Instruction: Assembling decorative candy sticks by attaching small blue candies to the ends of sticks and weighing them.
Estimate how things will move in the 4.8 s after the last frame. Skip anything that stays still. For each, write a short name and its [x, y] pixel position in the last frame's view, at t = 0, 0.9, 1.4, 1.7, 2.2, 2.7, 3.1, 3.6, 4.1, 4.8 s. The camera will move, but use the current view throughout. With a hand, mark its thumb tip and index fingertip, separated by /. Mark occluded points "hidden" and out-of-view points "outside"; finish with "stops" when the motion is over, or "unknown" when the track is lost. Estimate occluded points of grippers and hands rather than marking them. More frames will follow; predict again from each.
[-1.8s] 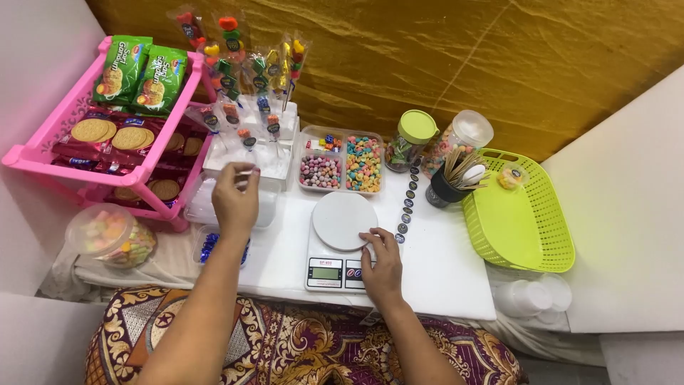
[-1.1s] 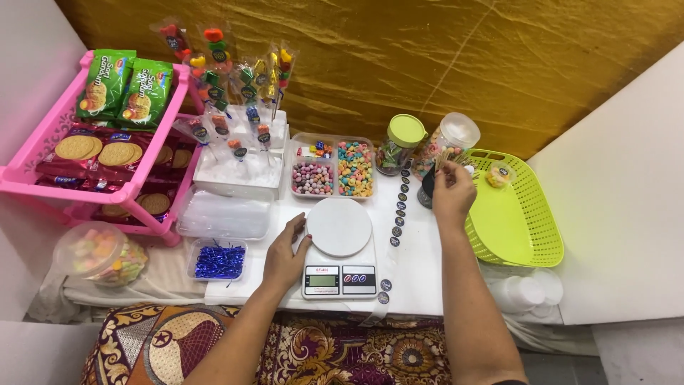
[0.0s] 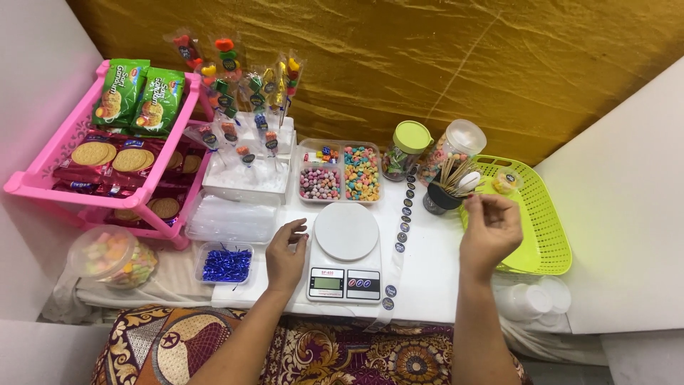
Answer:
wooden skewer: [470, 194] [356, 233] [355, 230] [353, 229] [354, 227] [344, 235] stops
blue wrapped candy: hidden hidden hidden [327, 154] [313, 193] [315, 215] [309, 216] [312, 214] [314, 214] [322, 219]
left hand: [305, 236]/[305, 222] [331, 170]/[326, 161] [328, 167]/[333, 159] [319, 164]/[331, 157] [312, 204]/[313, 189] [316, 220]/[308, 204] [310, 220]/[304, 207] [310, 217]/[306, 214] [313, 216]/[307, 214] [322, 222]/[317, 218]
right hand: [475, 195]/[483, 198] [378, 249]/[368, 239] [378, 247]/[367, 237] [377, 245]/[367, 235] [377, 247]/[367, 239] [371, 255]/[360, 246] [370, 252]/[358, 247] [365, 251]/[359, 249] stops

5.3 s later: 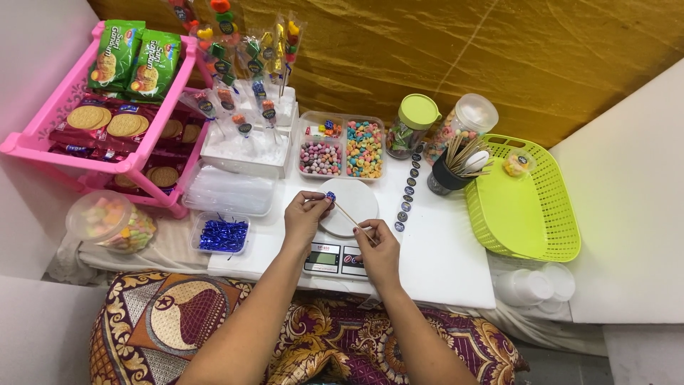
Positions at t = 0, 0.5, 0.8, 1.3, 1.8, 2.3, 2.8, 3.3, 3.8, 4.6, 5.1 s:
left hand: [330, 201]/[323, 197] [328, 199]/[322, 194] [321, 195]/[313, 191] [329, 198]/[322, 193] [323, 193]/[315, 188] [324, 194]/[316, 190] [330, 201]/[323, 195] [333, 203]/[328, 198] [340, 205]/[332, 194] [321, 138]/[324, 125] [324, 126]/[324, 124]
right hand: [357, 231]/[359, 227] [377, 224]/[362, 222] [371, 222]/[364, 221] [365, 228]/[364, 226] [391, 223]/[377, 226] [360, 230]/[351, 226] [360, 230]/[352, 226] stops

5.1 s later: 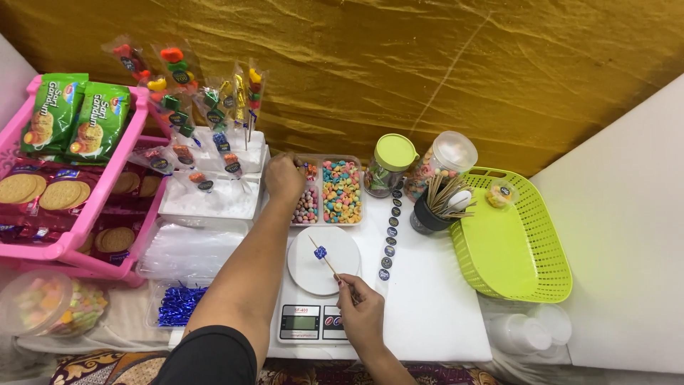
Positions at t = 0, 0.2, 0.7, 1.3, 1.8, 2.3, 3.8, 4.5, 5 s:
blue wrapped candy: hidden hidden hidden [302, 182] [299, 235] [301, 239] [305, 247] stops
left hand: [297, 169]/[297, 167] [299, 172]/[296, 165] [304, 174]/[299, 167] [298, 189]/[299, 181] [294, 239]/[298, 229] [296, 243]/[296, 234] [302, 250]/[303, 241] [301, 253]/[301, 244] [302, 254]/[304, 248]

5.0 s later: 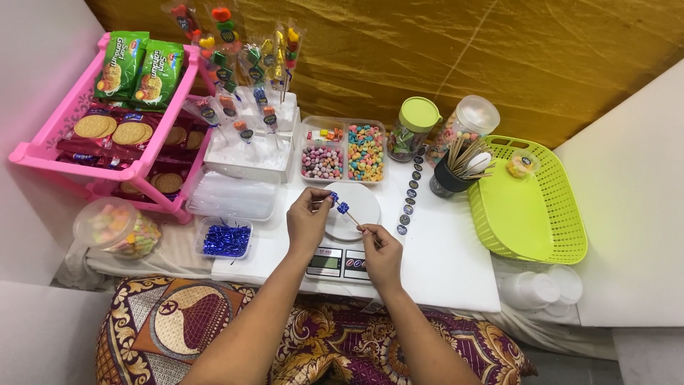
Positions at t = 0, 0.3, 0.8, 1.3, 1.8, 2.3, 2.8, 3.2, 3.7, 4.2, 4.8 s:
left hand: [329, 202]/[330, 196] [330, 202]/[331, 197] [331, 203]/[332, 198] [333, 204]/[334, 198] [333, 203]/[332, 194] [334, 201]/[330, 189] [311, 150]/[323, 136] [315, 129]/[321, 122] [314, 132]/[317, 129] [317, 127]/[328, 117] [317, 126]/[325, 123]

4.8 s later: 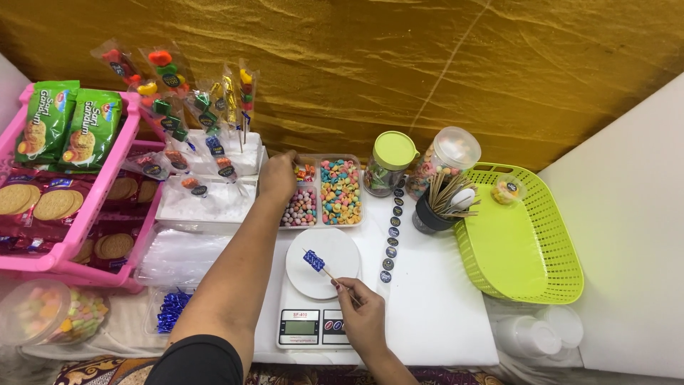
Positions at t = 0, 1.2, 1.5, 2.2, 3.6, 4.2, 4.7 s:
left hand: [286, 169]/[295, 165] [301, 168]/[303, 161] [299, 165]/[306, 162] [290, 167]/[292, 169] [295, 166]/[295, 166] [302, 165]/[309, 164] [303, 173]/[306, 169]

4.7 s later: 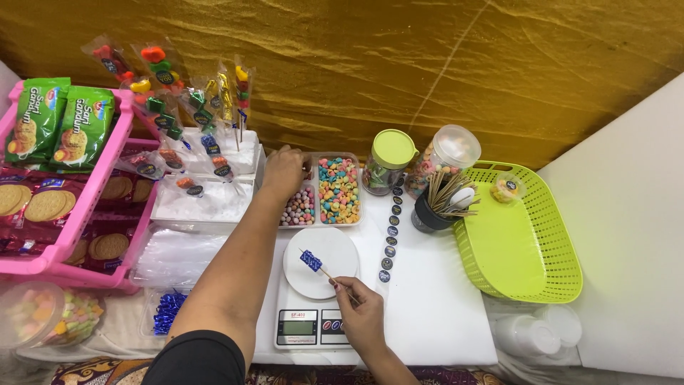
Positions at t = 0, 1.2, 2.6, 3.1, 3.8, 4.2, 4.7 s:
orange candy: hidden [293, 231] [288, 242] [294, 244] [299, 248] stops
left hand: [300, 171]/[303, 167] [288, 233]/[290, 221] [286, 248]/[283, 236] [293, 249]/[291, 239] [301, 255]/[298, 244] stops

